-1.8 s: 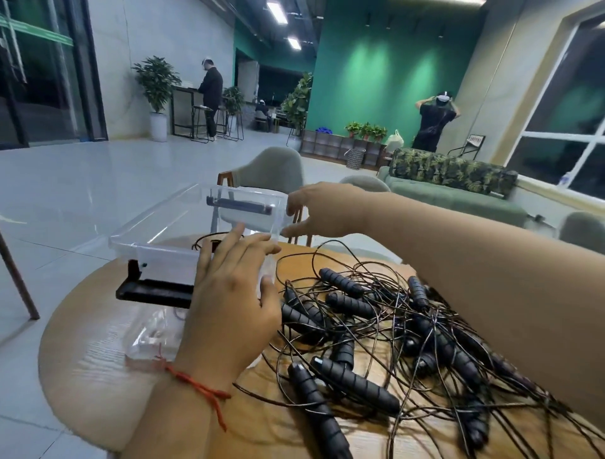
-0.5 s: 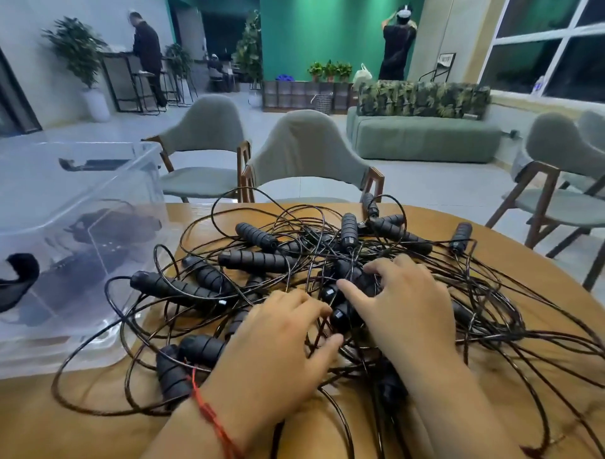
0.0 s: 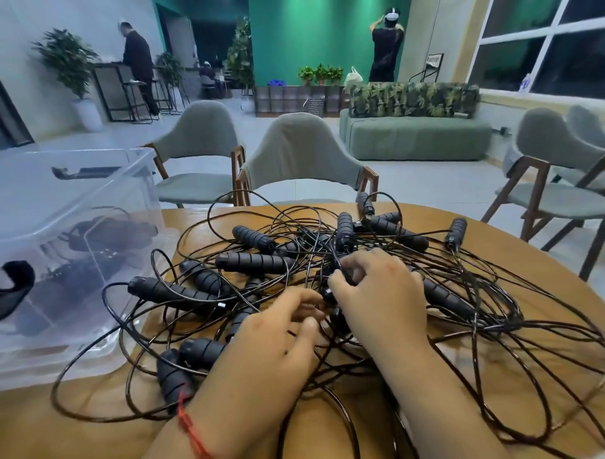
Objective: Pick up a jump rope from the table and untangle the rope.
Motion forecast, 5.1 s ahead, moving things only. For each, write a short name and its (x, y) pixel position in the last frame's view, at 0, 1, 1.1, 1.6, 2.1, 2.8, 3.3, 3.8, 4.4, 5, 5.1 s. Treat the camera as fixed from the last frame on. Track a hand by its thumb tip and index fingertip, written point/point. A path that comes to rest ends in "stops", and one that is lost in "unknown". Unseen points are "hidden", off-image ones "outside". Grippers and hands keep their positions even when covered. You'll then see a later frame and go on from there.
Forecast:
black jump rope with foam handles: (333, 295) (221, 204) (236, 213) (252, 276) (206, 250) (243, 287) (249, 268) (278, 273) (277, 221) (229, 253) (217, 255)
left hand: (311, 316)/(326, 298) (164, 245)/(189, 236) (162, 243)/(186, 230) (258, 279)/(274, 289) (129, 219)/(154, 226) (182, 234)/(193, 262) (255, 279)/(254, 271) (247, 265)/(249, 313) (133, 216)/(162, 267) (228, 250)/(215, 296) (215, 248)/(199, 294)
right hand: (335, 267)/(337, 265) (282, 299)/(324, 233) (306, 291)/(322, 265) (252, 294)/(250, 298) (318, 260)/(335, 291) (299, 278)/(323, 299) (307, 249)/(335, 294) (288, 273)/(311, 295) (327, 258)/(334, 243) (228, 292)/(244, 316) (229, 315)/(232, 291)

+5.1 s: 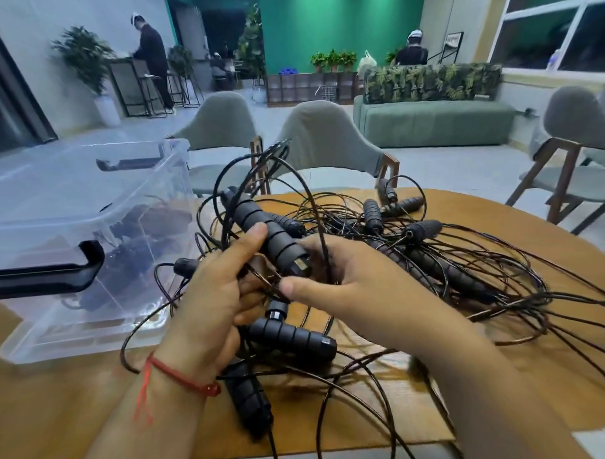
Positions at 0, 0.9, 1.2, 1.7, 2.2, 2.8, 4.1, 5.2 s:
black jump rope with foam handles: (267, 233) (265, 243) (303, 268) (304, 253) (294, 250) (304, 251) (379, 259) (361, 270)
left hand: (264, 227)/(250, 269) (259, 236)/(268, 258) (291, 254)/(286, 273) (296, 252)/(286, 273) (288, 246)/(293, 275) (277, 245)/(278, 273) (287, 39)/(280, 25) (285, 215)/(271, 208)
right hand: (281, 286)/(281, 265) (403, 171)/(385, 189) (348, 213)/(325, 230) (350, 191)/(371, 154) (417, 163)/(432, 144) (356, 190)/(369, 175) (364, 222)/(342, 237) (353, 227)/(330, 237)

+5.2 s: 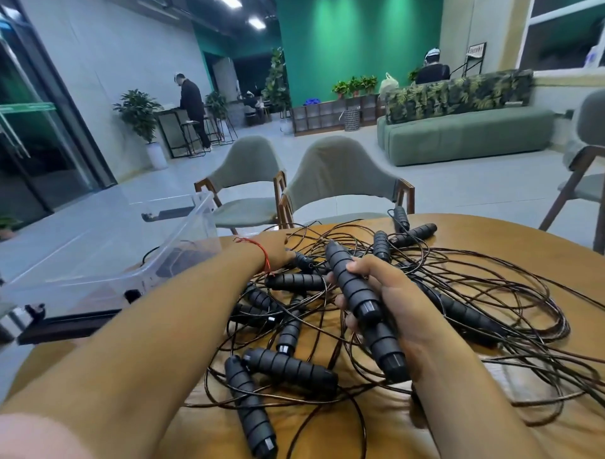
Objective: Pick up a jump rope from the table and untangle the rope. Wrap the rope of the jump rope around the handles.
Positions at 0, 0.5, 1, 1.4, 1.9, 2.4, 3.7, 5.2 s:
black jump rope with foam handles: (364, 305) (351, 321) (350, 316) (327, 313) (323, 317) (321, 319) (266, 312) (278, 330)
left hand: (296, 254)/(284, 247) (277, 183)/(278, 156) (291, 245)/(297, 257) (314, 318)/(317, 294) (300, 326)/(320, 301) (314, 346)/(312, 286) (281, 338)/(259, 310) (270, 376)/(274, 339)
right hand: (342, 272)/(328, 278) (332, 288)/(317, 275) (328, 286)/(321, 264) (319, 283)/(318, 250) (338, 281)/(335, 251) (335, 281)/(337, 247) (296, 295)/(281, 261) (308, 303)/(312, 308)

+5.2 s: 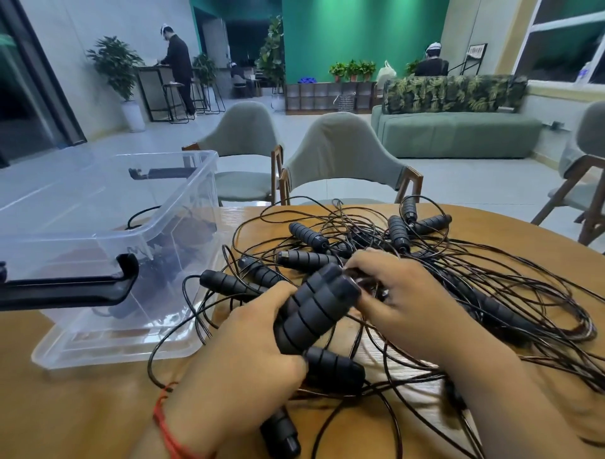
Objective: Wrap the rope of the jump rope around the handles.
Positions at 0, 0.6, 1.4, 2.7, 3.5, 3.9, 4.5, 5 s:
black jump rope with foam handles: (307, 314) (255, 291) (219, 284) (365, 358) (268, 303) (253, 295) (264, 307) (308, 322)
left hand: (300, 368)/(304, 324) (290, 304)/(303, 273) (251, 278)/(256, 267) (361, 355)/(369, 359) (254, 282)/(289, 303) (242, 275)/(283, 292) (237, 287)/(248, 289) (306, 303)/(316, 303)
right hand: (342, 285)/(346, 291) (304, 301)/(314, 329) (377, 308)/(394, 321) (369, 305)/(373, 302) (303, 321)/(313, 320) (298, 327)/(307, 332) (284, 350)/(308, 359) (323, 298)/(320, 295)

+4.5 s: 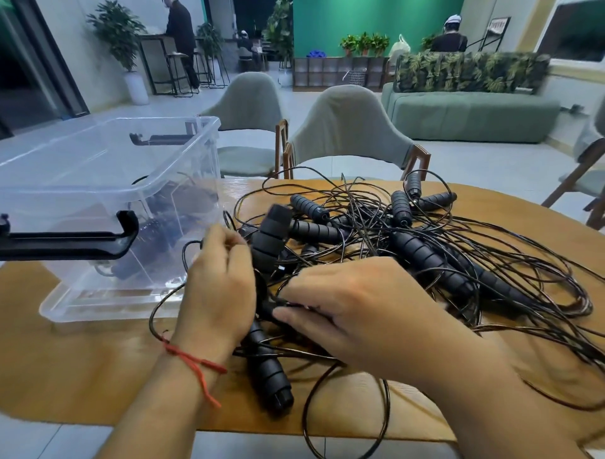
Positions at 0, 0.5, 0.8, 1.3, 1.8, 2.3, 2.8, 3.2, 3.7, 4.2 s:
black jump rope with foam handles: (262, 267) (304, 282) (307, 289) (318, 295) (331, 321) (335, 288) (278, 252) (242, 247) (277, 249) (303, 274)
left hand: (236, 248)/(246, 251) (303, 264)/(313, 266) (300, 275)/(313, 272) (310, 268)/(315, 288) (338, 348)/(350, 294) (329, 329)/(342, 261) (280, 250)/(288, 242) (243, 233)/(262, 230) (302, 243)/(280, 209) (335, 294)/(329, 263)
right hand: (279, 304)/(302, 316) (319, 257)/(317, 257) (318, 268)/(316, 262) (320, 276)/(319, 269) (323, 292)/(326, 282) (353, 269)/(360, 278) (314, 263)/(310, 276) (324, 259)/(329, 266) (328, 242)/(330, 254) (302, 279)/(321, 285)

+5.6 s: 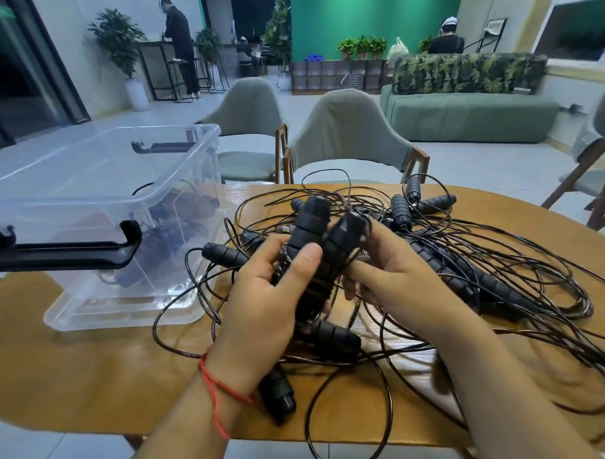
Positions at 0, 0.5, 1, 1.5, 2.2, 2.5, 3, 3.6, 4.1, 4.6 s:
black jump rope with foam handles: (315, 263) (321, 297) (323, 298) (312, 268) (259, 243) (297, 263) (341, 328) (343, 315) (271, 235) (263, 235)
left hand: (319, 249)/(318, 255) (326, 277)/(330, 277) (339, 286)/(335, 276) (321, 278)/(321, 258) (280, 247)/(262, 236) (327, 286)/(306, 241) (360, 357)/(360, 313) (362, 345)/(349, 281) (283, 238)/(277, 219) (269, 231)/(263, 218)
right hand: (341, 260)/(327, 241) (338, 238)/(323, 243) (341, 237)/(331, 250) (365, 223)/(334, 243) (324, 275)/(329, 283) (321, 272)/(327, 284) (347, 301)/(353, 282) (358, 275)/(363, 280) (325, 256)/(318, 264) (342, 256)/(356, 278)

